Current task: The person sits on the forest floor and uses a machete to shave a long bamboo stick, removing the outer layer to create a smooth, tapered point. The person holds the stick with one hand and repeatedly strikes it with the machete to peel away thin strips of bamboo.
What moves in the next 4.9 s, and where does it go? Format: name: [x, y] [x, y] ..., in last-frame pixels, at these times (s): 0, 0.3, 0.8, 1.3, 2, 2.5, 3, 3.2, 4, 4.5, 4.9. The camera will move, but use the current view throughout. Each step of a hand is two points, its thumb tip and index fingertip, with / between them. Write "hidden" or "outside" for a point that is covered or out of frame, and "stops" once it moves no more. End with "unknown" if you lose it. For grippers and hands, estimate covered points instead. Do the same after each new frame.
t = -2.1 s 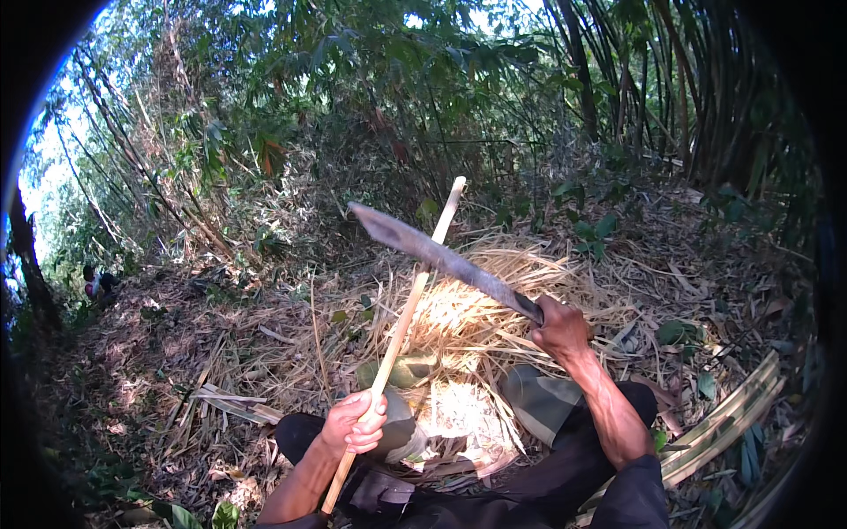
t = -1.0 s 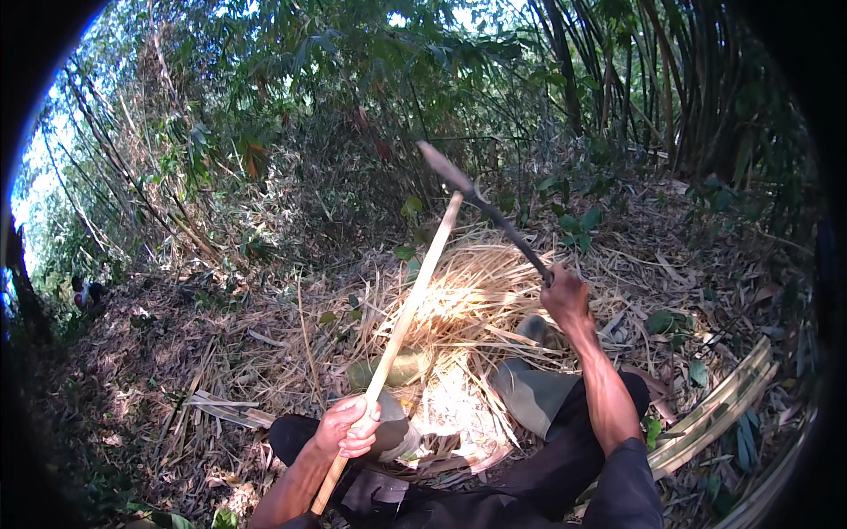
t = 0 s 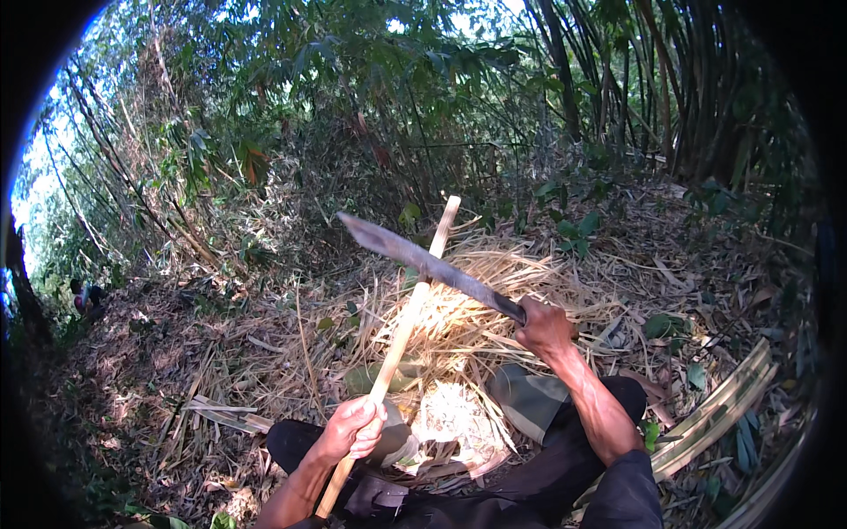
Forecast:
long pale bamboo strip: [396, 348] [397, 343] [388, 348] [401, 333] [389, 324] [390, 337] [393, 331] [387, 335] [391, 330] [389, 333] [383, 332]
machete with wooden handle: [461, 280] [541, 221] [453, 294] [474, 259] [424, 346] [457, 285] [444, 303] [451, 283] [473, 252] [440, 315] [456, 268]
left hand: [369, 402]/[383, 417] [371, 403]/[385, 416] [376, 392]/[388, 400] [383, 393]/[395, 396] [384, 369]/[384, 363] [393, 362]/[393, 369] [389, 369]/[400, 358] [379, 369]/[397, 360] [377, 371]/[396, 364] [374, 372]/[397, 365] [365, 356]/[391, 346]
right hand: [524, 317]/[526, 309] [564, 286]/[568, 285] [521, 324]/[522, 311] [535, 311]/[538, 306] [502, 351]/[505, 332] [517, 322]/[520, 310] [512, 336]/[517, 322] [513, 322]/[518, 311] [528, 310]/[533, 304] [516, 324]/[520, 315] [522, 320]/[525, 309]

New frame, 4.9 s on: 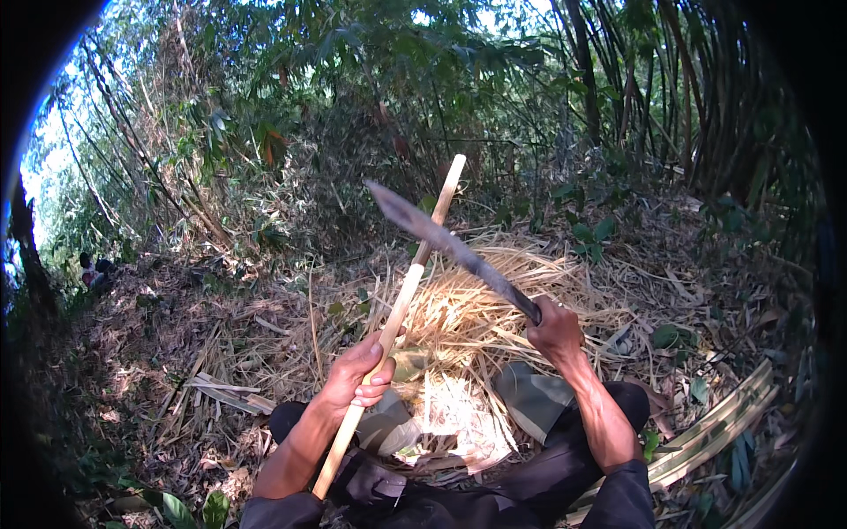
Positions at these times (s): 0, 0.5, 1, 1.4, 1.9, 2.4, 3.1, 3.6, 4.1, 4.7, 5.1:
long pale bamboo strip: [396, 320] [401, 315] [419, 328] [467, 346] [454, 340] [461, 347] [430, 322] [488, 340] [491, 335] [495, 344] [498, 344]
machete with wooden handle: [471, 262] [453, 306] [559, 247] [571, 217] [577, 218] [568, 219] [595, 224] [601, 231] [608, 241] [606, 258] [605, 267]
left hand: [376, 343]/[402, 335] [376, 346]/[402, 332] [381, 373]/[408, 362] [418, 400]/[430, 391] [408, 397]/[422, 386] [409, 408]/[419, 398] [406, 365]/[417, 354] [433, 396]/[443, 389] [430, 398]/[440, 390] [444, 406]/[447, 392] [446, 409]/[447, 392]
right hand: [533, 318]/[537, 308] [529, 325]/[533, 316] [562, 285]/[564, 283] [551, 274]/[554, 256] [569, 276]/[569, 281] [548, 277]/[544, 273] [576, 274]/[575, 273] [570, 272]/[563, 276] [579, 272]/[575, 277] stops

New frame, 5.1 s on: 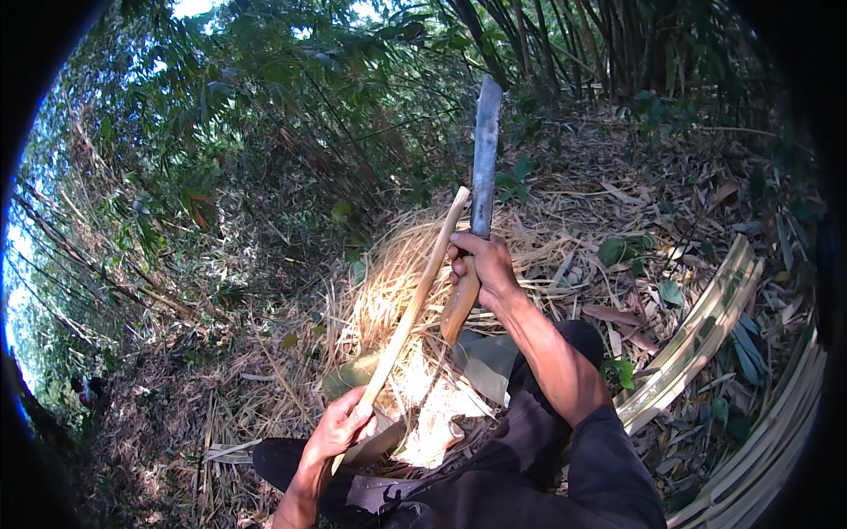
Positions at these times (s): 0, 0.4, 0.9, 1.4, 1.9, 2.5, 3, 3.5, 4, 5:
long pale bamboo strip: [404, 329] [400, 335] [381, 329] [353, 323] [412, 302] [399, 303] [317, 304] [331, 312] [331, 310] [368, 313]
machete with wooden handle: [482, 214] [478, 217] [446, 212] [432, 208] [448, 216] [463, 202] [374, 281] [402, 217] [409, 225] [483, 162]
left hand: [370, 407]/[377, 390] [364, 406]/[379, 394] [360, 367]/[377, 359] [356, 318]/[369, 310] [411, 314]/[416, 301] [366, 418]/[378, 424] [327, 389]/[340, 398] [325, 422]/[340, 425] [325, 425]/[338, 428] [341, 442]/[345, 451]
right hand: [456, 236]/[456, 240] [455, 239]/[456, 244] [436, 263]/[440, 264] [429, 270]/[429, 268] [430, 262]/[438, 269] [464, 245]/[471, 247] [445, 287]/[440, 275] [461, 252]/[464, 246] [474, 248]/[472, 238] [519, 213]/[523, 208]

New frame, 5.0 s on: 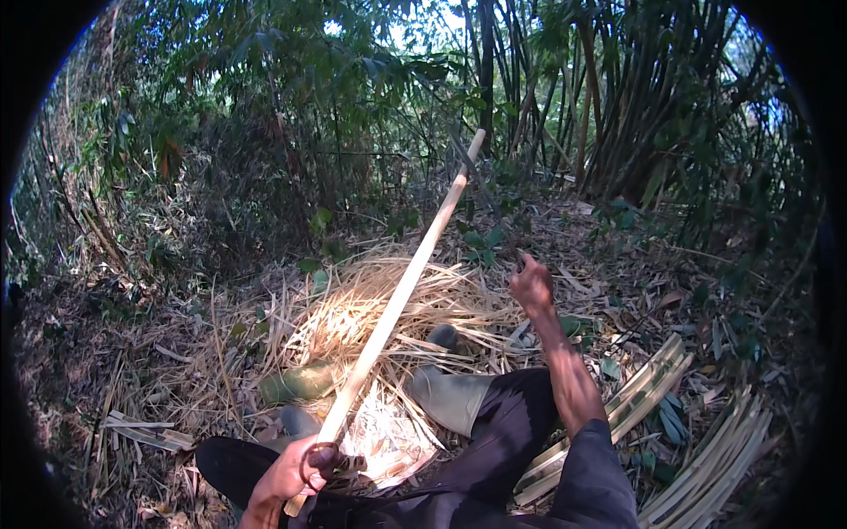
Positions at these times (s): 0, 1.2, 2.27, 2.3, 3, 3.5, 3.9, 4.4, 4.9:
long pale bamboo strip: [388, 321] [391, 316] [390, 312] [392, 314] [368, 292] [375, 316] [379, 308] [378, 321] [371, 319]
machete with wooden handle: [500, 222] [495, 224] [474, 236] [492, 226] [415, 307] [442, 269] [412, 325] [416, 307] [400, 337]
left hand: [331, 449]/[333, 459] [324, 452]/[338, 463] [324, 446]/[339, 459] [324, 447]/[339, 461] [337, 423]/[344, 434] [341, 440]/[341, 455] [346, 431]/[347, 445] [344, 438]/[338, 452] [337, 434]/[340, 431]
right hand: [515, 273]/[520, 270] [518, 273]/[523, 272] [512, 288]/[516, 282] [516, 280]/[521, 275] [483, 331]/[486, 318] [488, 305]/[492, 301] [481, 337]/[483, 324] [484, 329]/[485, 316] [480, 331]/[477, 318]

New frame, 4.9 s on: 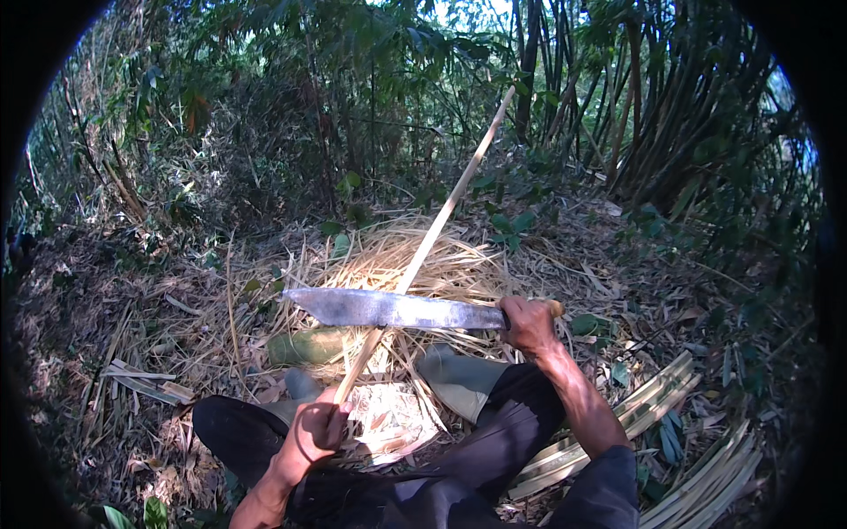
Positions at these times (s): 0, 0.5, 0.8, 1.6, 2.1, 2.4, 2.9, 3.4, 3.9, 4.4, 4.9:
long pale bamboo strip: [401, 291] [395, 296] [391, 292] [412, 300] [400, 306] [387, 302] [370, 304] [373, 293] [370, 291] [354, 290] [358, 288]
machete with wooden handle: [425, 313] [439, 285] [417, 314] [521, 215] [493, 236] [425, 303] [415, 296] [450, 250] [471, 228] [444, 238] [425, 267]
left hand: [349, 406]/[352, 403] [342, 407]/[347, 388] [345, 402]/[344, 376] [336, 431]/[335, 410] [341, 425]/[342, 406] [354, 400]/[354, 379] [342, 400]/[342, 382] [342, 408]/[352, 395] [334, 412]/[349, 406] [323, 397]/[339, 398] [320, 407]/[339, 406]
right hand: [506, 319]/[506, 305] [507, 309]/[511, 300] [495, 320]/[497, 308] [548, 268]/[553, 264] [533, 286]/[537, 279] [498, 329]/[498, 310] [486, 315]/[488, 306] [504, 288]/[508, 285] [506, 284]/[512, 282] [483, 294]/[490, 289] [480, 304]/[485, 297]

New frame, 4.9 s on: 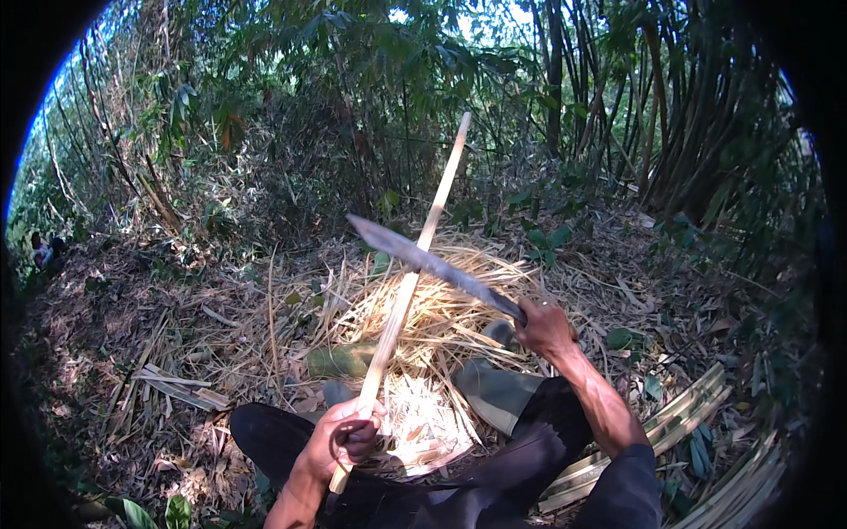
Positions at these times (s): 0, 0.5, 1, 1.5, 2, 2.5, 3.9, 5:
long pale bamboo strip: [402, 302] [419, 302] [430, 304] [422, 301] [428, 300] [417, 307] [431, 317] [431, 331]
machete with wooden handle: [466, 282] [485, 252] [536, 209] [521, 234] [486, 276] [511, 231] [530, 226] [556, 208]
left hand: [363, 413]/[381, 413] [358, 426]/[376, 435] [350, 448]/[367, 448] [358, 436]/[371, 439] [370, 429]/[381, 434] [364, 433]/[375, 434] [370, 440]/[374, 444] [377, 432]/[381, 420]
right hand: [518, 318]/[523, 310] [543, 285]/[545, 277] [569, 264]/[572, 261] [563, 279]/[564, 276] [553, 299]/[556, 293] [556, 274]/[561, 270] [566, 276]/[571, 272] [583, 265]/[588, 261]

